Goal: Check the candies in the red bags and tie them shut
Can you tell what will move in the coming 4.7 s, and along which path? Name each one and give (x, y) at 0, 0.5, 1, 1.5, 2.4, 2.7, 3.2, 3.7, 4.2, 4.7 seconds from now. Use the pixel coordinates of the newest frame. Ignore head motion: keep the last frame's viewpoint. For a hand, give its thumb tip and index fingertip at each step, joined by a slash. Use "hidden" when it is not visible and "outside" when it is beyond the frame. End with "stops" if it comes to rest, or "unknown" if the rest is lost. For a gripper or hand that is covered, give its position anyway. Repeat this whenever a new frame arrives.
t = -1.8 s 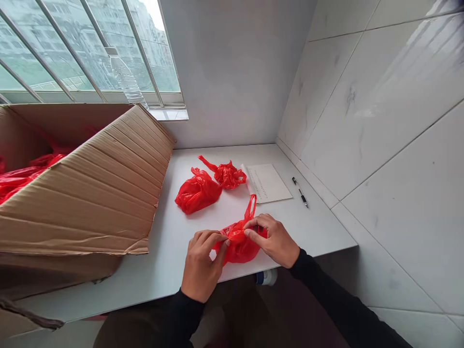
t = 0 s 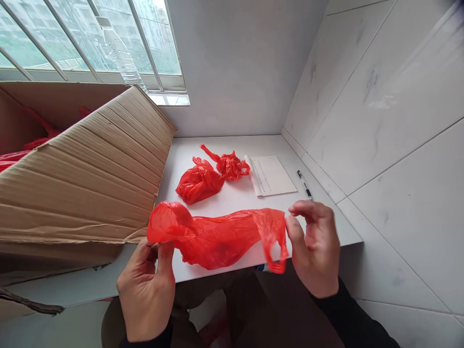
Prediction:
red plastic bag of candies: (218, 238) (205, 260) (209, 273) (215, 271) (211, 276) (222, 273) (234, 275) (231, 278) stops
red wedding candy packet with gold lettering: hidden hidden hidden hidden (238, 253) (243, 263) (231, 253) (230, 261) (229, 254) (230, 260)
left hand: (171, 237)/(172, 240) (168, 259)/(165, 249) (172, 270)/(170, 249) (189, 271)/(178, 254) (170, 266)/(169, 250) (186, 267)/(193, 256) (216, 267)/(209, 277) (219, 264)/(218, 275) (215, 263)/(215, 257) (216, 260)/(217, 264)
right hand: (292, 220)/(295, 208) (237, 258)/(228, 249) (242, 250)/(240, 247) (238, 268)/(226, 241) (244, 233)/(256, 251) (248, 225)/(256, 258) (244, 243)/(236, 239) (242, 245)/(233, 247) (236, 264)/(230, 243) (239, 268)/(225, 250)

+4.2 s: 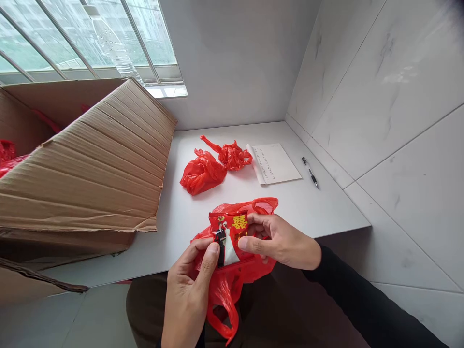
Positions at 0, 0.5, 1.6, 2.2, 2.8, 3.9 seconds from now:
red plastic bag of candies: (233, 261) (234, 262) (235, 262) (235, 261) (235, 261) (231, 250)
red wedding candy packet with gold lettering: (231, 239) (232, 244) (231, 243) (233, 243) (233, 243) (248, 228)
left hand: (218, 247)/(218, 242) (218, 244)/(221, 248) (218, 243)/(216, 255) (217, 243)/(216, 256) (217, 244)/(216, 255) (209, 243)/(200, 235)
right hand: (238, 247)/(233, 229) (240, 250)/(227, 234) (242, 236)/(251, 250) (246, 226)/(258, 247) (244, 228)/(256, 247) (256, 219)/(262, 234)

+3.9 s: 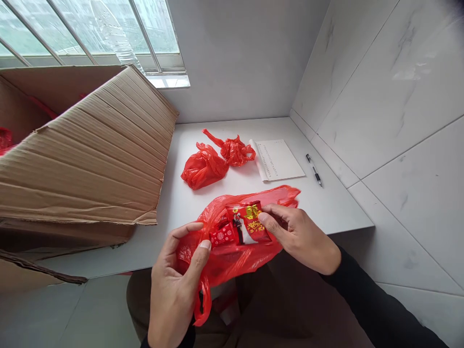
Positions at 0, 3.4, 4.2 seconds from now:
red plastic bag of candies: (233, 246) (229, 238) (222, 236)
red wedding candy packet with gold lettering: (250, 224) (237, 236) hidden
left hand: (210, 238)/(201, 230) (202, 239)/(196, 220) (191, 243)/(186, 224)
right hand: (259, 215)/(265, 230) (235, 213)/(238, 221) (223, 239)/(213, 228)

